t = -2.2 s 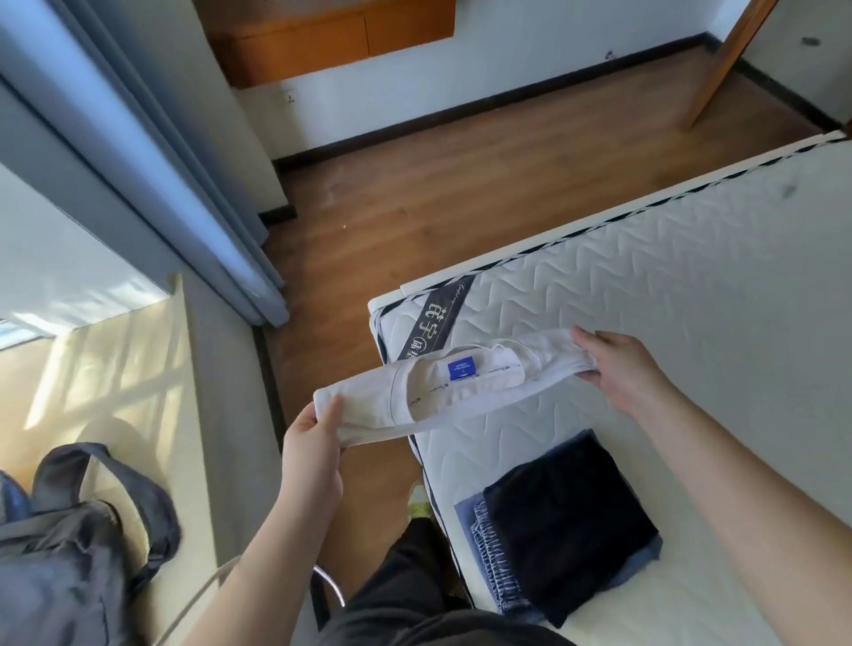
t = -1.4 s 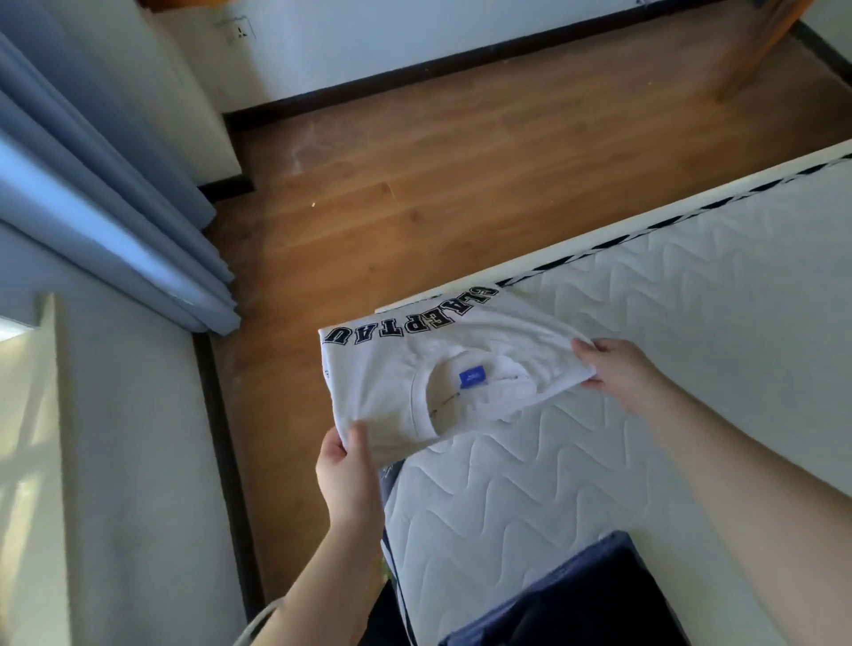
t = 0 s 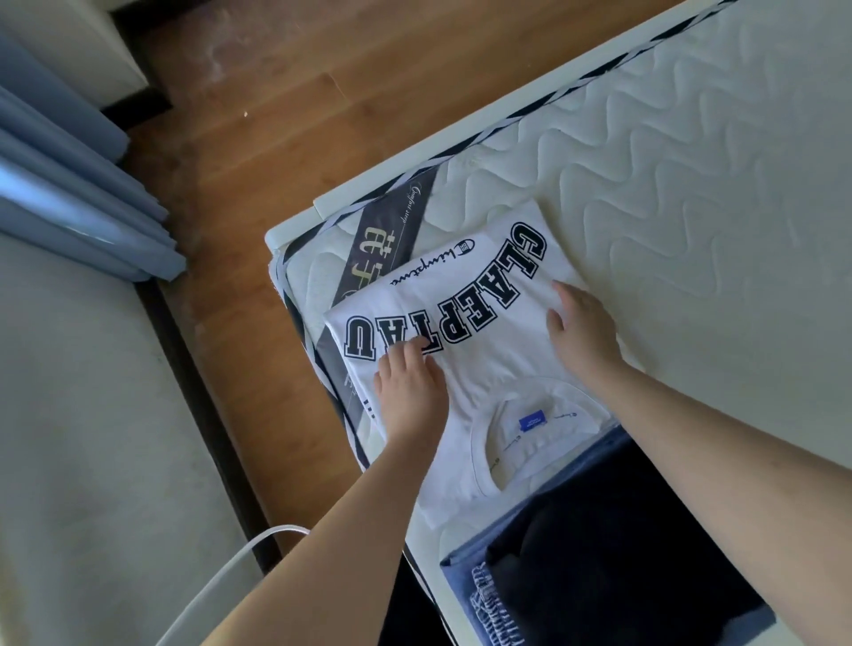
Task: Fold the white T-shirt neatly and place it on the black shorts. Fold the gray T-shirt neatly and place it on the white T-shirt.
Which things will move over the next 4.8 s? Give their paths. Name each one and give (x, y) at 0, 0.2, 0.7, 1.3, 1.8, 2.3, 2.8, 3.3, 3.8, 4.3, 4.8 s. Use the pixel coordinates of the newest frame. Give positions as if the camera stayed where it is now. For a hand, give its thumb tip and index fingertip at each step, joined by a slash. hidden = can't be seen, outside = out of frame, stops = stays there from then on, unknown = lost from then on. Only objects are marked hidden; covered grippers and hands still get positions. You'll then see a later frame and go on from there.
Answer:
left hand: (424, 359)/(422, 342) (430, 296)/(422, 260) (406, 318)/(394, 280) (396, 326)/(374, 291) (498, 311)/(484, 263) unknown
right hand: (554, 309)/(557, 282) (496, 287)/(491, 260) (458, 270)/(461, 241) (488, 244)/(510, 210) (589, 323)/(603, 274) unknown

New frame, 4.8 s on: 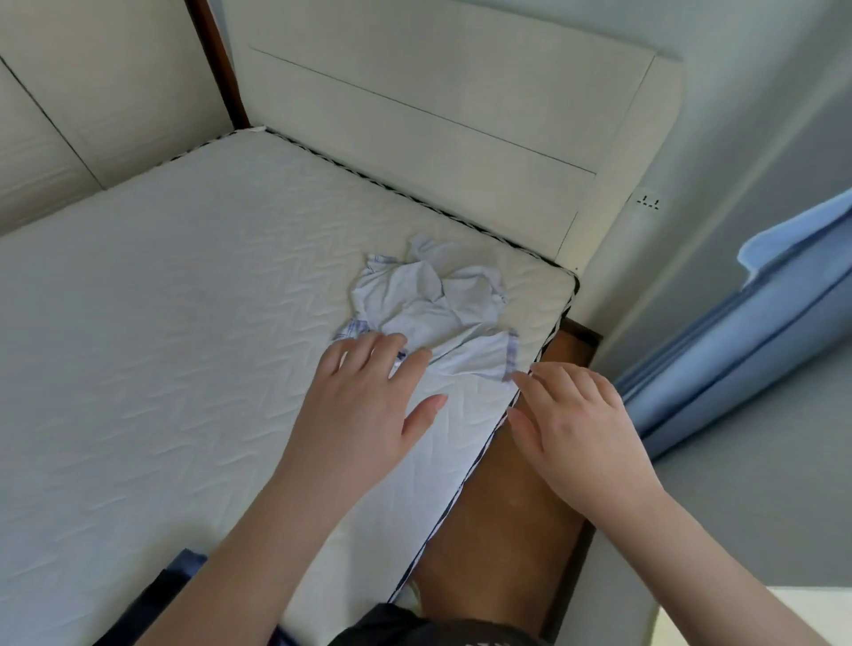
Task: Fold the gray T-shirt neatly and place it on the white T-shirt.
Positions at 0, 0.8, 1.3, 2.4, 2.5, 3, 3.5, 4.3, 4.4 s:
gray T-shirt with plaid trim: (433, 309) (433, 309) (433, 309) (433, 309) (433, 309) (433, 309) (438, 303) (449, 283) (450, 285)
left hand: (431, 393)/(412, 362) (549, 269)/(528, 261) (500, 222)/(480, 217) (473, 212)/(459, 209) (467, 225)/(453, 220) (475, 292)/(449, 278) (465, 284)/(465, 287) (441, 252)/(449, 252) (444, 247)/(452, 250)
right hand: (521, 408)/(528, 382) (610, 278)/(603, 271) (558, 240)/(553, 228) (496, 213)/(486, 208) (486, 216)/(476, 210) (478, 262)/(472, 245) (481, 267)/(477, 272) (473, 257)/(457, 243) (462, 271)/(446, 250)

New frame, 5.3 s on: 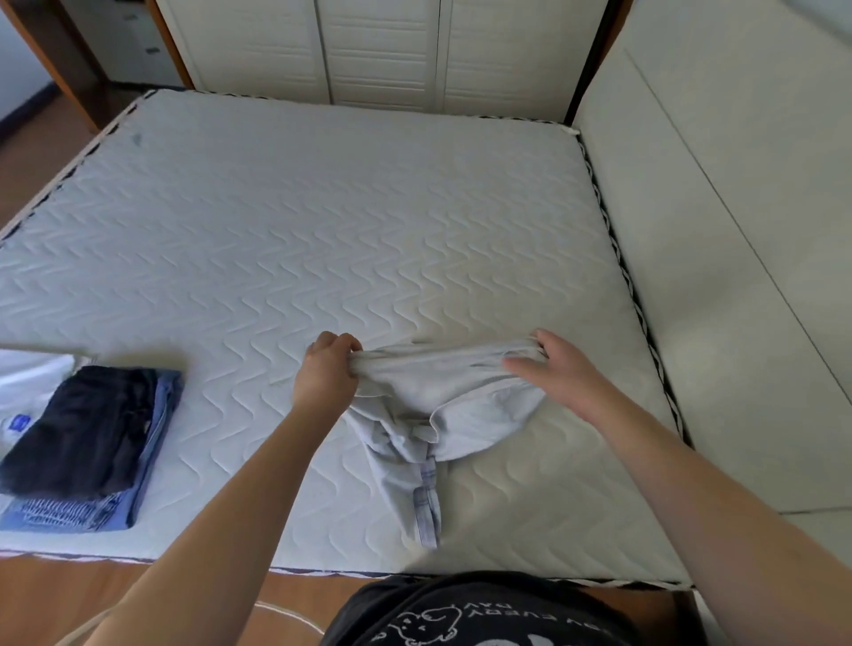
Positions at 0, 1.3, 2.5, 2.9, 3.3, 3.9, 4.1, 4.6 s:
gray T-shirt with plaid trim: (433, 406) (472, 376) (430, 369) (385, 372) (385, 378) (408, 380) (405, 379) (418, 396)
left hand: (336, 374)/(357, 353) (347, 336)/(355, 327) (336, 315)/(315, 305) (223, 317)/(234, 313) (243, 326)/(254, 313) (261, 295)/(261, 307) (267, 286)/(279, 271) (308, 367)/(316, 363)
right hand: (503, 361)/(527, 362) (595, 335)/(603, 348) (551, 336)/(560, 339) (560, 339)/(555, 365) (556, 380)/(535, 361) (563, 359)/(560, 372) (538, 357)/(538, 370) (522, 388)/(522, 392)

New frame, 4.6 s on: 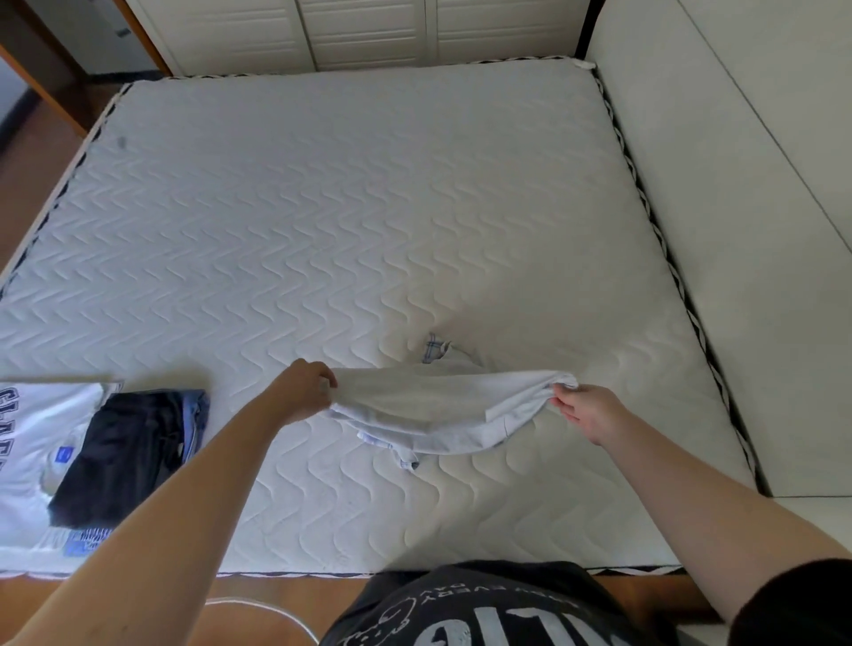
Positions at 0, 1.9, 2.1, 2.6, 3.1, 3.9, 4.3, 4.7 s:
gray T-shirt with plaid trim: (442, 406) (441, 391) (441, 399) (429, 422) (374, 423) (345, 314) (368, 196) (384, 181)
left hand: (323, 397)/(331, 390) (353, 401)/(351, 403) (338, 406)/(332, 404) (307, 444)/(307, 443) (215, 389)/(231, 384) (166, 132)/(171, 138) outside outside/(113, 27)
right hand: (553, 392)/(552, 394) (512, 403)/(518, 403) (521, 434)/(520, 426) (538, 476)/(544, 483) (522, 442)/(515, 428) (616, 153)/(620, 136) (715, 55)/(710, 31) (685, 65)/(679, 45)

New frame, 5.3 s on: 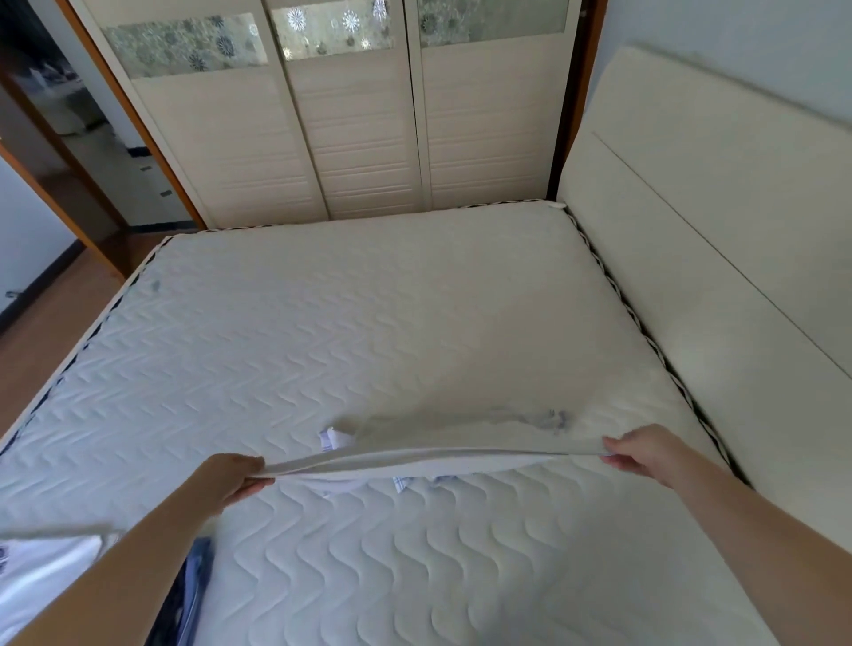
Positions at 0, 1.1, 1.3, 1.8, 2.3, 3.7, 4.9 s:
gray T-shirt with plaid trim: (433, 459) (435, 231) (437, 257) (441, 436) (440, 528) (440, 542) (447, 528)
left hand: (262, 466)/(263, 474) (249, 122)/(256, 118) (259, 203)/(262, 200) (282, 517)/(289, 518) outside (308, 629)/(316, 619) (327, 443)/(320, 439)
right hand: (604, 449)/(613, 453) (617, 126)/(620, 124) (625, 187)/(619, 189) (595, 494)/(589, 498) outside (519, 616)/(519, 602) (381, 428)/(380, 408)

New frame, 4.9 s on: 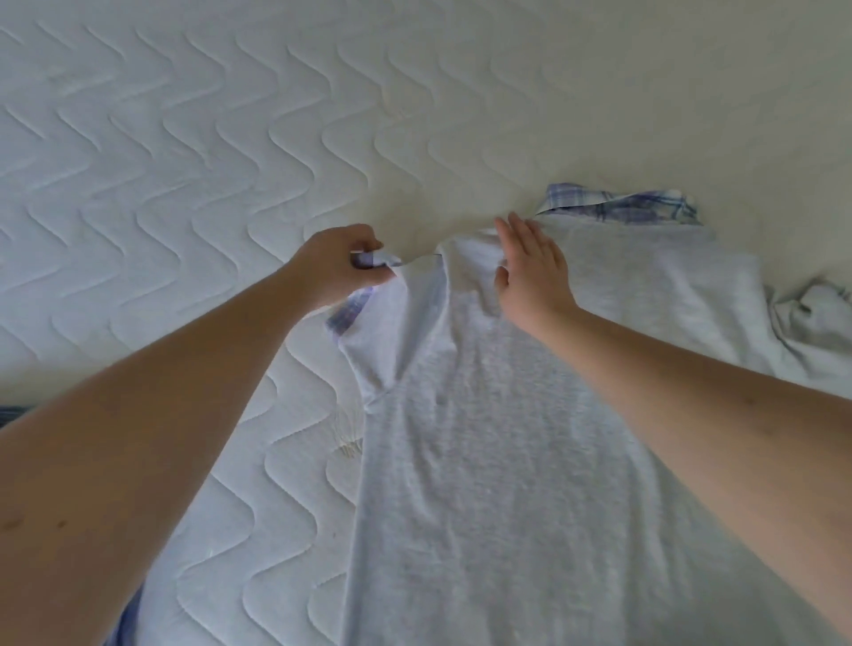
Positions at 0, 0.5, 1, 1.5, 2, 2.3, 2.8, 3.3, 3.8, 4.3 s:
gray T-shirt with plaid trim: (599, 466) (589, 462) (588, 473) (591, 481) (598, 487) (584, 467) (584, 467) (579, 445) (571, 432) (580, 438)
left hand: (387, 275)/(372, 263) (329, 319)/(315, 305) (289, 333)/(281, 341) (286, 390)/(257, 367) (307, 416)/(288, 432) (394, 377)/(389, 362) (696, 308)/(706, 274) (785, 307)/(778, 285) (786, 297)/(759, 271) outside/(834, 299)
right hand: (504, 261)/(505, 215) (448, 252)/(446, 206) (380, 254)/(380, 250) (300, 273)/(301, 271) (313, 292)/(299, 263) (459, 278)/(450, 242) (798, 307)/(816, 270) (823, 321)/(834, 331) outside outside

